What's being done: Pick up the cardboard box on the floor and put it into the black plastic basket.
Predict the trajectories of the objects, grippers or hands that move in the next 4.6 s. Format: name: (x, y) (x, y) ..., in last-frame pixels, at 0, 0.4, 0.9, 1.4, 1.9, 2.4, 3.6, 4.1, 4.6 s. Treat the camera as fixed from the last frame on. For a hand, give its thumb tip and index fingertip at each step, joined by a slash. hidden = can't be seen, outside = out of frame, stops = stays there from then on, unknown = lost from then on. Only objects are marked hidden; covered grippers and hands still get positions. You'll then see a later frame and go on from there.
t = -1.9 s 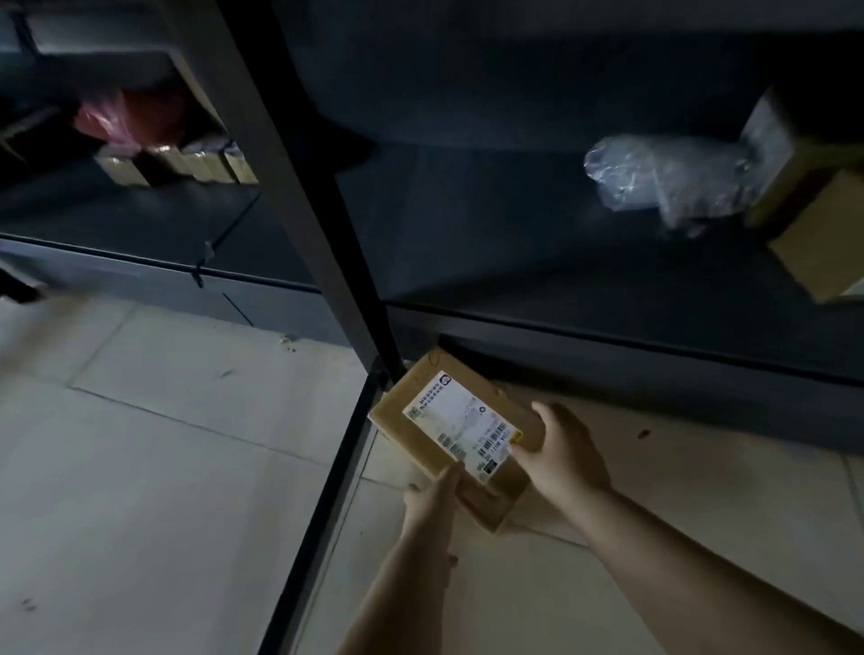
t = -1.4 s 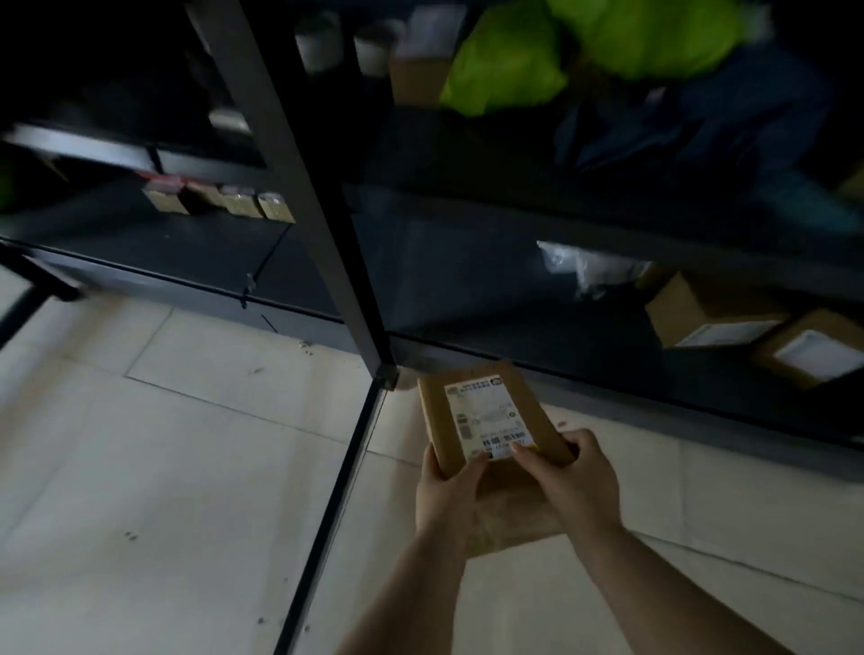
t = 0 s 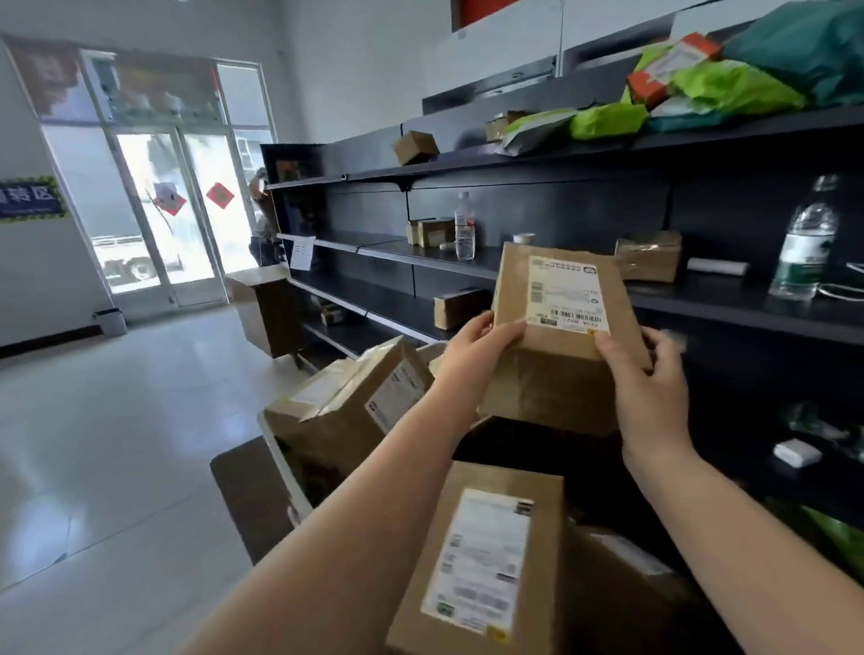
small cardboard box with yellow-cornered label: (560, 331) (442, 283) (406, 277) (412, 334) (409, 334) (423, 331) stops
long brown box with red-marked label: (628, 574) (628, 574) (628, 574) (628, 574) (628, 574) (628, 574) (628, 574) (602, 566) (578, 559)
left hand: (527, 320)/(506, 311) (394, 250)/(391, 267) (371, 235)/(371, 258) (389, 344)/(387, 352) (402, 334)/(406, 335) (486, 320)/(500, 310) (519, 472)/(511, 469) unknown
right hand: (604, 329)/(626, 322) (468, 257)/(483, 255) (415, 248)/(436, 252) (396, 338)/(432, 320) (423, 301)/(430, 306) (530, 331)/(525, 333) (526, 445)/(550, 449) unknown

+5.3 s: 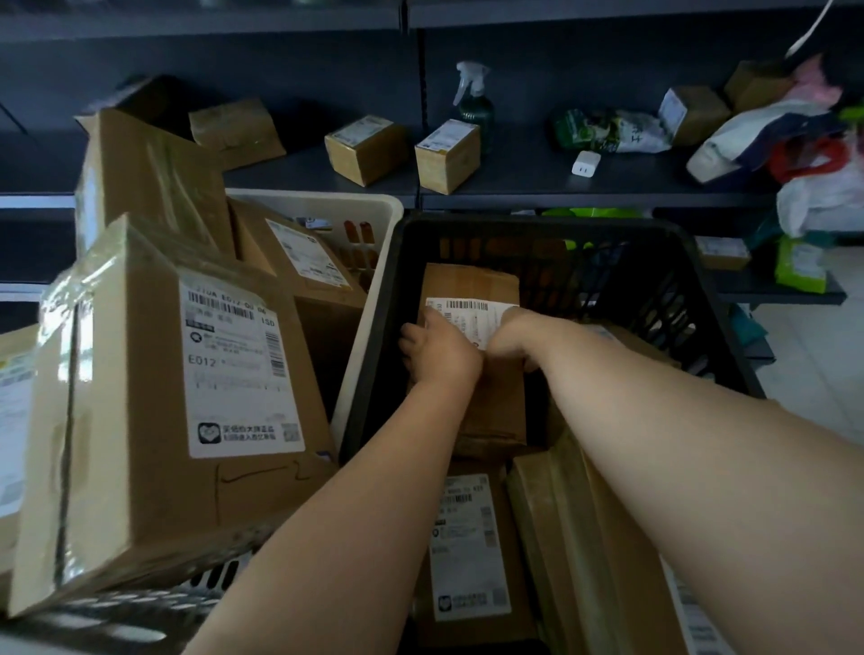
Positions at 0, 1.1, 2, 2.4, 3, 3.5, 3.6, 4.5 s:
long brown box with red-marked label: (473, 351) (468, 350) (469, 359) (471, 374) (465, 363) (466, 367) (466, 367) (467, 353)
left hand: (480, 352)/(427, 300) (465, 367)/(398, 328) (462, 343)/(462, 306) (542, 460)/(520, 466) (503, 506)/(498, 445) (502, 575)/(509, 515) (500, 591)/(514, 527) (477, 360)/(411, 319)
right hand: (469, 362)/(474, 335) (478, 357)/(484, 326) (453, 287)/(494, 242) (515, 324)/(504, 316) (473, 374)/(461, 326) (477, 374)/(465, 338) (478, 381)/(464, 347) (465, 330)/(517, 247)

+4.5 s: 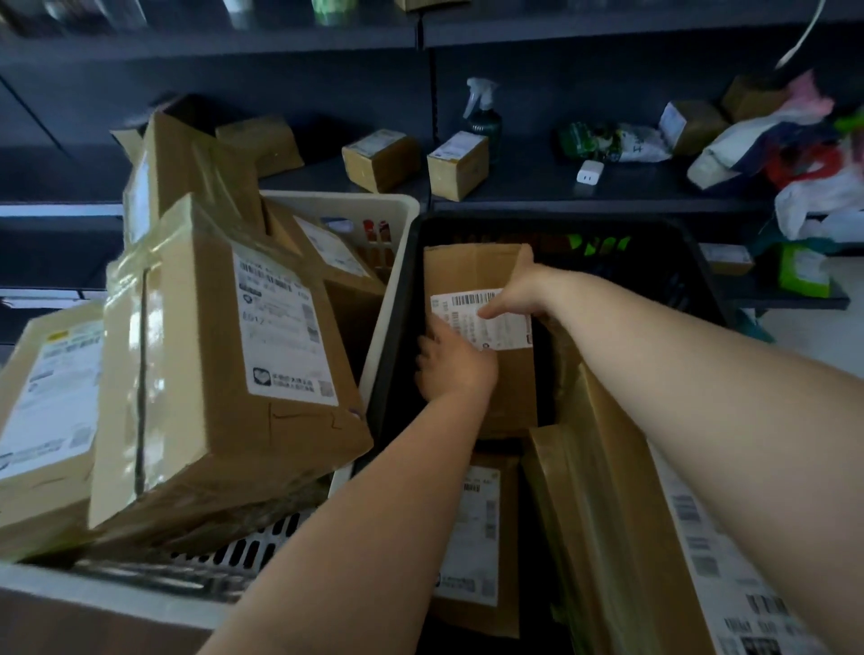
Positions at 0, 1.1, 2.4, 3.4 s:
long brown box with red-marked label: (481, 335) (489, 344) (489, 355) (491, 485)
cardboard box with black-and-yellow-marked label: (682, 527) (682, 527) (682, 527) (722, 531)
left hand: (490, 343)/(427, 307) (481, 332)/(439, 287) (451, 262)/(399, 194) (515, 381)/(498, 365)
right hand: (478, 314)/(526, 239) (484, 333)/(496, 324) (499, 333)/(538, 310) (605, 400)/(618, 353)

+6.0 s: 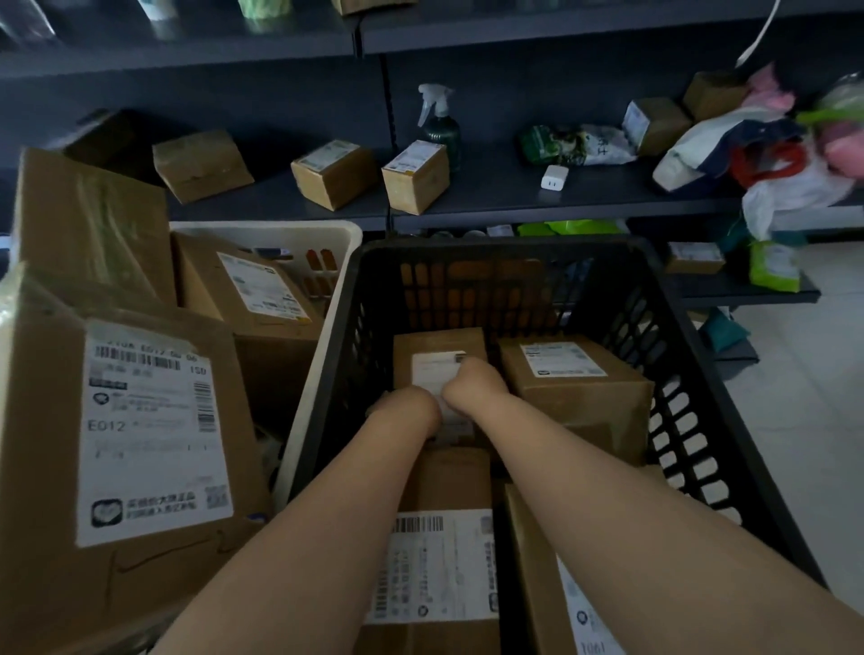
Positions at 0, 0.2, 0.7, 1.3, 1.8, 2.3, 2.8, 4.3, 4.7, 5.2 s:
cardboard box labeled T061: (574, 587) (574, 587) (574, 587) (574, 587) (574, 587) (574, 587) (574, 587) (583, 412) (549, 370) (558, 382)
small cardboard box with yellow-topped label: (574, 385) (574, 385) (567, 392) (565, 366) (572, 351) (554, 383) (544, 385) hidden hidden hidden
left hand: (416, 414)/(406, 414) (447, 394)/(441, 392) (551, 376)/(530, 391) (543, 388)/(517, 374) (534, 393)/(505, 356) (520, 400)/(499, 377) (528, 431)/(521, 413) (543, 386)/(532, 369) (510, 353)/(493, 332) (438, 401)/(422, 360)
right hand: (450, 389)/(454, 381) (455, 369)/(455, 360) (557, 381)/(594, 358) (544, 379)/(586, 343) (548, 399)/(616, 336) (531, 421)/(593, 346) (549, 437)/(570, 399) (542, 390)/(575, 320) (517, 354)/(535, 307) (469, 401)/(482, 344)

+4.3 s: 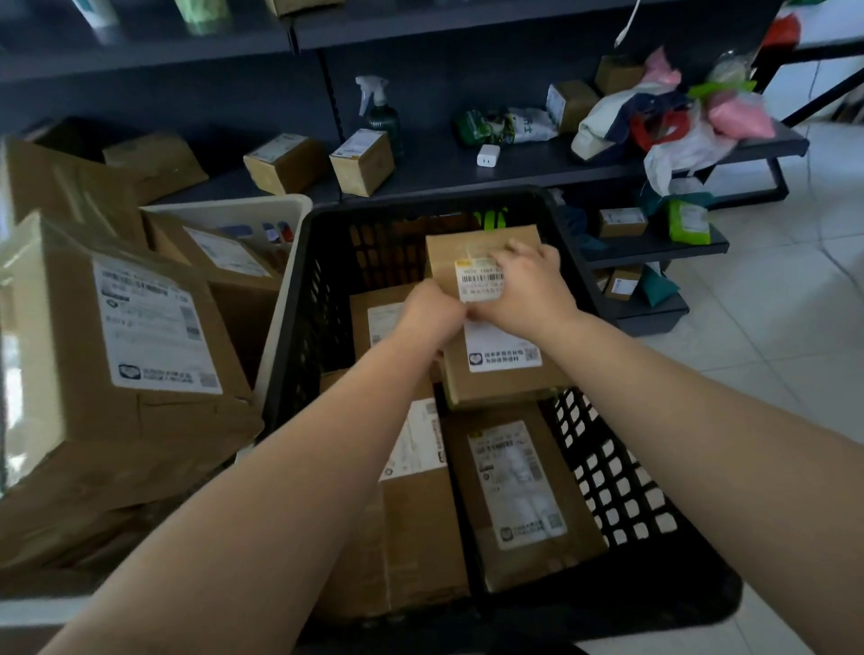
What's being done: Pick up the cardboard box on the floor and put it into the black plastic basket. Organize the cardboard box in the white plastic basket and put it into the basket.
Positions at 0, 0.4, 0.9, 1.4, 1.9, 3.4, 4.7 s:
large taped cardboard box labeled E012: (121, 358) (121, 358) (121, 358) (121, 358) (121, 358) (121, 358) (134, 285)
long brown box with red-marked label: (394, 479) (394, 479) (394, 479) (391, 467) (392, 405) (341, 343) (341, 343)
cardboard box labeled T061: (493, 313) (474, 296) stops
left hand: (464, 301)/(457, 292) (443, 287)/(430, 275) (383, 321)/(369, 295) (370, 458)/(345, 419) (364, 409)/(333, 372) (303, 324)/(289, 275) outside/(24, 284)
right hand: (462, 302)/(487, 249) (450, 288)/(464, 251) (409, 322)/(418, 279) (401, 508)/(416, 427) (386, 442)/(404, 373) (303, 348)/(286, 327) (142, 279)/(242, 237)

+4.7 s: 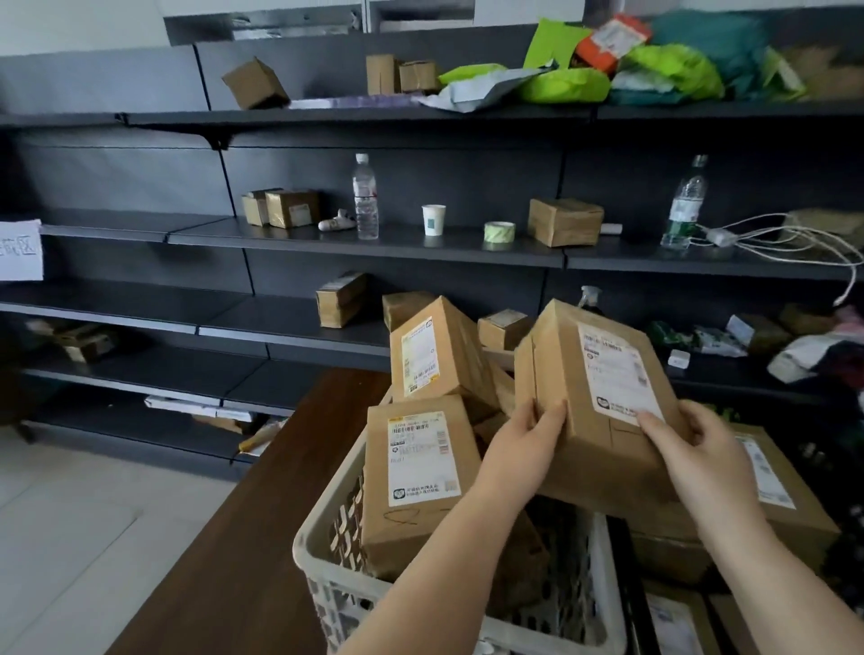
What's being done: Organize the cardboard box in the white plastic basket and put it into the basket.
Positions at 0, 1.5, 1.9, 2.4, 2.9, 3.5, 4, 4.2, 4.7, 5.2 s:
large taped cardboard box labeled E012: (601, 405) (605, 360) (270, 346) (250, 560) (139, 584) (139, 584) (139, 584) (139, 584) (139, 584) hidden
cardboard box with long label and pen scribble: (421, 473) (421, 473) (421, 473) (421, 473) (421, 473) (346, 402) (238, 530) (235, 527) stops
left hand: (559, 393)/(533, 388) (575, 351)/(554, 332) (258, 336)/(240, 316) (229, 567)/(225, 547) (317, 411)/(334, 404) (319, 408)/(316, 380) (221, 530)/(217, 501) (240, 487)/(228, 453) (420, 442)/(410, 430) (427, 397)/(408, 398)
right hand: (640, 405)/(671, 394) (623, 354)/(637, 341) (297, 348)/(339, 323) (238, 588)/(301, 543) (306, 395)/(315, 375) (366, 387)/(389, 357) (232, 557)/(296, 503) (237, 520)/(273, 473) (473, 440)/(503, 422) (429, 393)/(472, 381)

